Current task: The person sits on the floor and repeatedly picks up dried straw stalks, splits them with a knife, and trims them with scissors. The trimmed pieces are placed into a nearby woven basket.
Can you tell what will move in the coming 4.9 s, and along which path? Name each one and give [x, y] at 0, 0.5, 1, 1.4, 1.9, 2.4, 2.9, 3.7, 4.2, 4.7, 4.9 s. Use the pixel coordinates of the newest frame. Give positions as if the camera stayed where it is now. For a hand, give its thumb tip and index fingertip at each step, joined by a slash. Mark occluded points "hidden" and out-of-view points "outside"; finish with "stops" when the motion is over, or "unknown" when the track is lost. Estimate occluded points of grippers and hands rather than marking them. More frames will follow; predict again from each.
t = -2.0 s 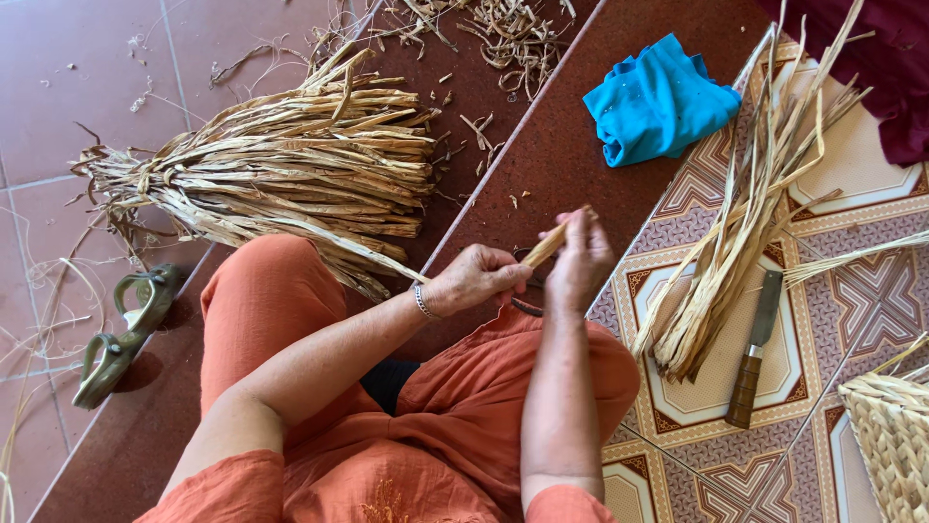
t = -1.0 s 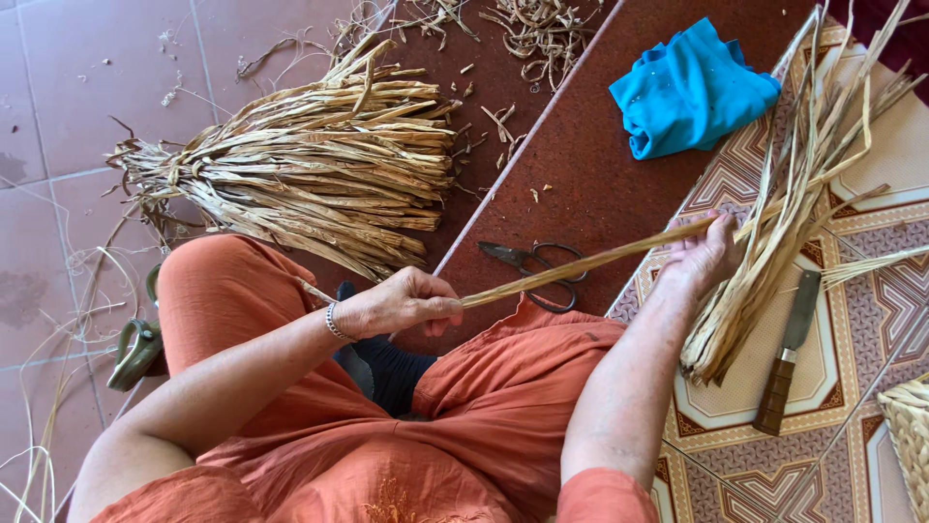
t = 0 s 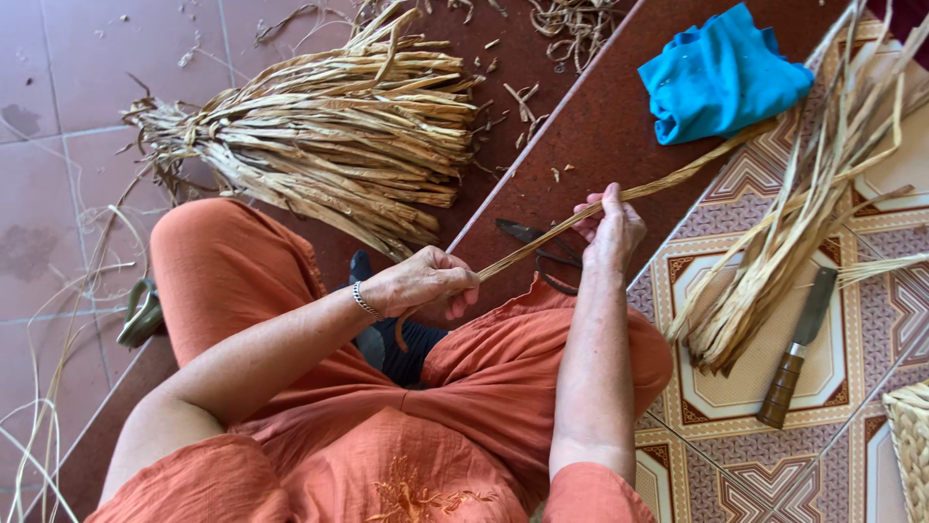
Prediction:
black scissors: [540, 251] [540, 251] [539, 245] [527, 239] [521, 243] [497, 236] [621, 224] [621, 213] [513, 230] [516, 237] [517, 238]
dried straw stalk: [566, 225] [566, 222] [565, 182] [573, 206] [568, 199] [574, 197] [585, 216] [551, 260] [489, 284] [482, 301] [484, 303]
left hand: [476, 277]/[469, 299] [443, 294]/[441, 315] [431, 219]/[453, 219] [456, 171]/[464, 175] [462, 174]/[465, 173] [472, 189]/[471, 191] [429, 180]/[440, 186] [491, 214]/[493, 187] [484, 158]/[487, 150] [500, 178]/[502, 177] [502, 184]/[501, 188]
right hand: [616, 183]/[598, 195] [613, 181]/[595, 195] [565, 268]/[571, 234] [553, 262]/[562, 232] [533, 271]/[523, 225] [485, 247]/[505, 208] [604, 202]/[622, 214] [582, 206]/[606, 199] [495, 231]/[506, 205] [499, 229]/[512, 195] [503, 231]/[513, 201]

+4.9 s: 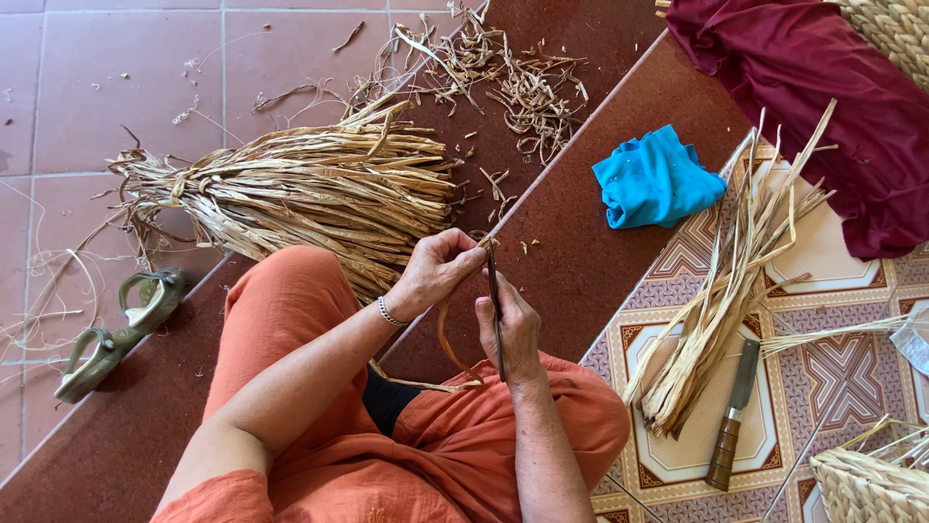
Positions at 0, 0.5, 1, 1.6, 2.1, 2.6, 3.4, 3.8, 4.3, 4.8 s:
black scissors: [495, 302] [490, 300] [490, 303] [492, 305] [520, 282] stops
dried straw stalk: [459, 362] [459, 360] [458, 363] [454, 369] [461, 341] [493, 169] [732, 180] [807, 288] [743, 283] hidden
left hand: [480, 254]/[479, 257] [476, 247]/[479, 250] [478, 252]/[478, 258] [483, 266]/[481, 271] [460, 229]/[462, 228] [468, 239]/[456, 242] [480, 320]/[503, 306] [477, 327]/[499, 313] [433, 239]/[436, 234] [387, 288]/[388, 277]
right hand: [481, 296]/[490, 269] [479, 297]/[486, 264] [479, 298]/[486, 269] [483, 302]/[488, 268] [506, 285]/[527, 275] [515, 290]/[530, 274] [668, 281]/[674, 278] [716, 374]/[729, 368] [701, 360]/[726, 367] [552, 263]/[553, 262]

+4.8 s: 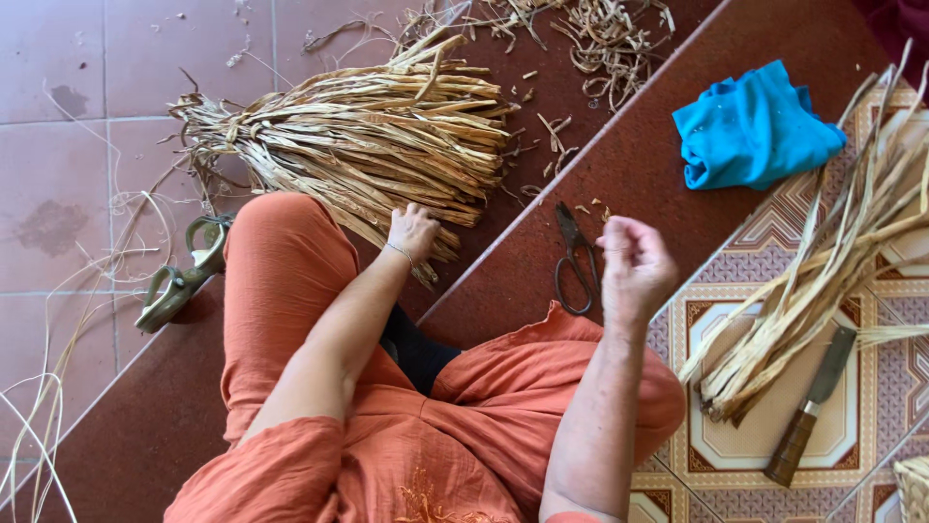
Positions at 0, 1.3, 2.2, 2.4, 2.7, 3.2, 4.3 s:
dried straw stalk: [399, 235] [436, 253] [572, 231] [569, 241] [577, 239] [581, 246] [570, 294]
left hand: [432, 243]/[434, 232] [560, 240]/[562, 230] [564, 238]/[557, 238] [561, 252]/[558, 250] [568, 254]/[562, 253] [576, 265]/[564, 265] [560, 301]/[551, 320]
right hand: [614, 226]/[615, 225] [578, 242]/[581, 239] [581, 240]/[579, 235] [602, 239]/[601, 231] [593, 238]/[587, 242] [601, 233]/[593, 240] [710, 239]/[702, 238]

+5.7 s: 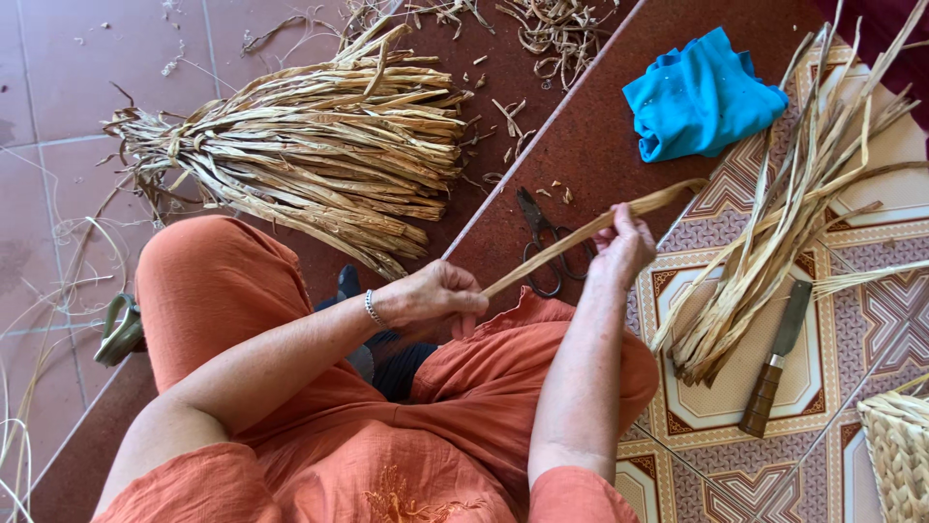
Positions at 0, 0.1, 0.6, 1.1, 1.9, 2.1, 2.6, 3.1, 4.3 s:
black scissors: [547, 240] [547, 240] [538, 242] [528, 255] [527, 244] [533, 245] [518, 253] [537, 270] [537, 270]
dried straw stalk: [523, 270] [527, 263] [494, 219] [511, 194] [546, 194] [563, 188] [555, 190] [545, 215] [569, 225]
left hand: [483, 302]/[479, 314] [471, 307]/[468, 317] [438, 209]/[467, 219] [457, 176]/[462, 185] [463, 204]/[460, 203] [454, 187]/[460, 193] [467, 231]/[477, 213] [482, 275]/[490, 254] [486, 314]/[488, 322]
right hand: [625, 202]/[622, 209] [625, 198]/[622, 205] [550, 265]/[567, 242] [535, 274]/[552, 245] [521, 244]/[519, 220] [518, 249]/[528, 224] [531, 270]/[529, 239] [548, 213]/[546, 220] [577, 212]/[575, 214]

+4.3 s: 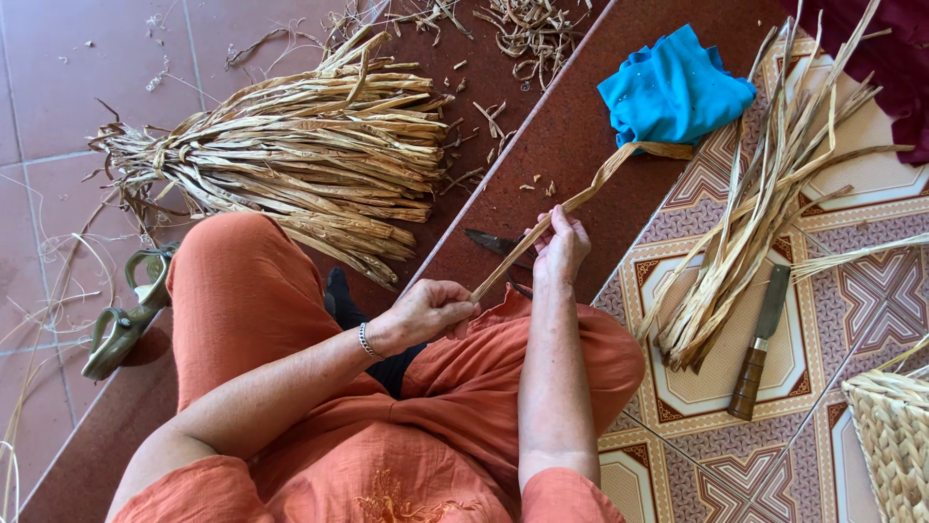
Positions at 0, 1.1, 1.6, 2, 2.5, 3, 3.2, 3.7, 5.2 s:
black scissors: [508, 251] [508, 251] [505, 246] [497, 234] [482, 220] [475, 227] [476, 228] [480, 231] [524, 235]
dried straw stalk: [552, 218] [444, 267] [423, 261] [424, 266] [416, 277] [414, 285] [411, 284] [407, 287] [432, 276]
left hand: [473, 307]/[476, 316] [476, 196]/[473, 174] [441, 155]/[441, 152] [443, 157]/[446, 160] [458, 169]/[460, 170] [466, 182]/[470, 185] [467, 178]/[471, 182] [470, 189]/[472, 194] [478, 230]/[479, 183]
right hand: [559, 207]/[557, 209] [458, 227]/[461, 239] [530, 275]/[534, 247] [520, 257]/[533, 240] [477, 238]/[497, 201] [463, 238]/[484, 205] [465, 235]/[484, 211] [468, 235]/[483, 218] [484, 244]/[495, 213]

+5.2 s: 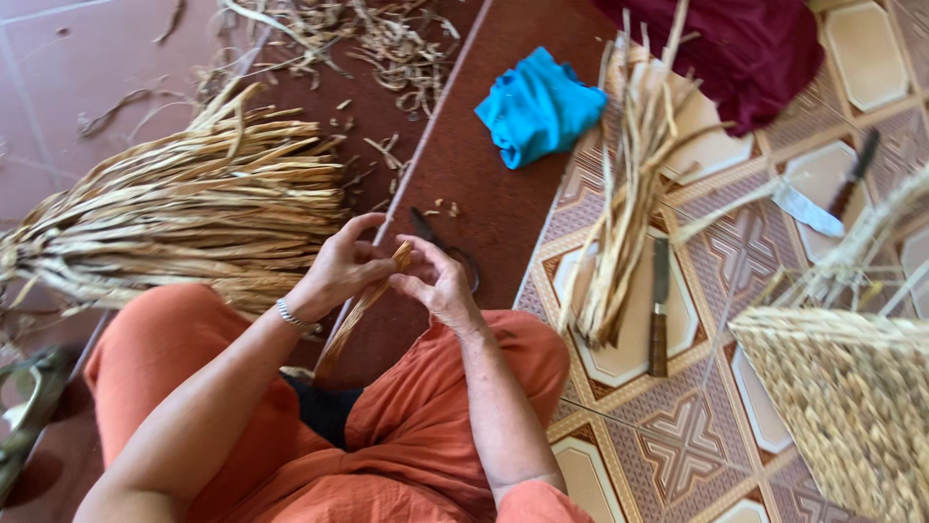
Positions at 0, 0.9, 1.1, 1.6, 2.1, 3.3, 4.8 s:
dried straw stalk: [353, 320] [625, 210] [620, 217] hidden hidden hidden hidden
dried straw stalk: hidden hidden hidden hidden hidden [221, 289] [381, 293]
loose bunch of straw stalks: [631, 196] [631, 196] [631, 196] [631, 199] [654, 184] [607, 216] [607, 216]
left hand: [390, 265]/[382, 219] [355, 230]/[356, 209] [357, 233]/[359, 212] [366, 241]/[368, 221] [367, 245]/[369, 225] [280, 279]/[278, 269] [507, 249]/[500, 239]
right hand: [398, 277]/[403, 245] [614, 311]/[622, 316] [603, 319]/[609, 325] [559, 269]/[613, 239] [607, 280]/[629, 239] [437, 251]/[439, 244] [536, 228]/[532, 218]

